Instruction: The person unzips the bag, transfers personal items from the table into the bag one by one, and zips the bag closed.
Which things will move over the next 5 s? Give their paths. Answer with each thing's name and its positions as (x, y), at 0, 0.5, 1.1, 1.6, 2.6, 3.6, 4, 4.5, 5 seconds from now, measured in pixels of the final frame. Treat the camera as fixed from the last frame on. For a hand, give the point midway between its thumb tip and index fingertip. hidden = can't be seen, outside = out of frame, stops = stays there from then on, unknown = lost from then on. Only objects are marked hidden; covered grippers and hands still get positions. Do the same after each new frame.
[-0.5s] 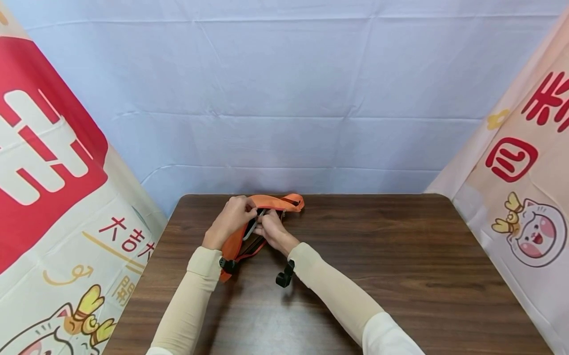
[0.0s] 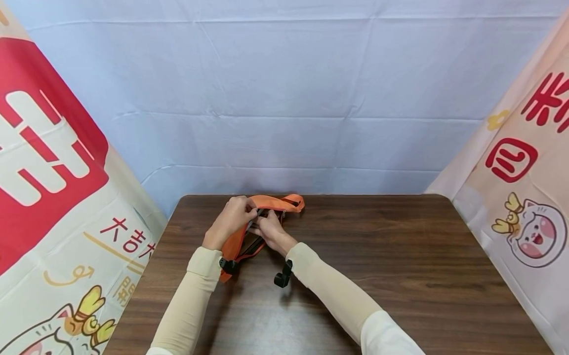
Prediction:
orange zippered waist bag: (243, 228) (243, 228) (243, 228) (244, 228) (244, 231) (253, 223) stops
left hand: (264, 211) (263, 211) (264, 211) (264, 212) (265, 214) (255, 223) (241, 229) (225, 241) (230, 242)
right hand: (265, 213) (262, 211) (260, 216) (259, 218) (266, 219) (293, 207) (293, 205) (293, 207) (300, 209)

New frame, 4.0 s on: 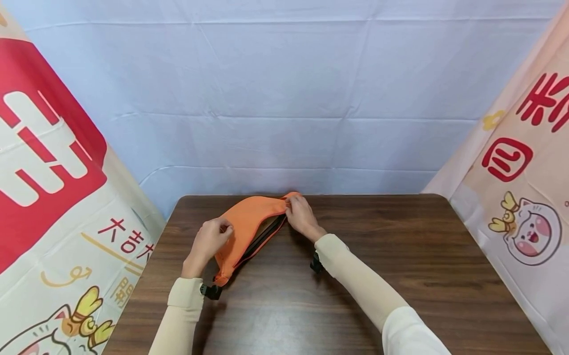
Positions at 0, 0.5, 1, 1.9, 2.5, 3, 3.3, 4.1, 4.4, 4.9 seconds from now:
orange zippered waist bag: (249, 223) (247, 224) (249, 224) (265, 223) (285, 221) (291, 221) (291, 221) (295, 220) (289, 221) (290, 222)
left hand: (240, 229) (224, 242) (228, 242) (241, 229) (260, 219) (268, 216) (268, 216) (300, 224) (321, 238) (332, 253)
right hand: (292, 205) (292, 207) (298, 209) (318, 221) (338, 233) (347, 241) (347, 241) (343, 237) (345, 243) (346, 241)

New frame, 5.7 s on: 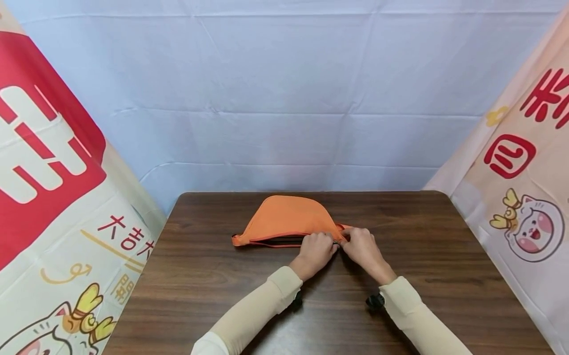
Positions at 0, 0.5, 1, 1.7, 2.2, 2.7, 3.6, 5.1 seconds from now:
left hand: (338, 245) (336, 241) (336, 243) (333, 244) (328, 243) (323, 244) (312, 243) (301, 243)

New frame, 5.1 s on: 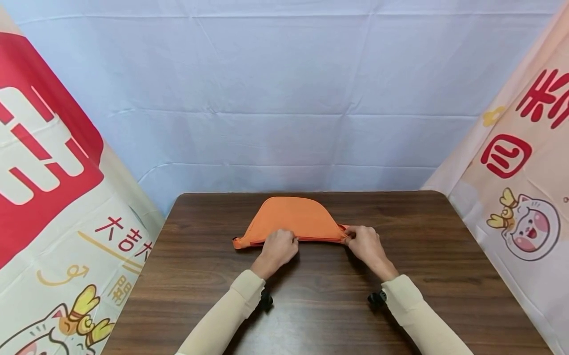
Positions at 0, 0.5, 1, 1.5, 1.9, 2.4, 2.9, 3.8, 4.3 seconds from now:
left hand: (300, 243) (294, 244) (290, 243) (288, 242) (283, 243) (280, 243) (272, 243) (254, 244) (252, 244)

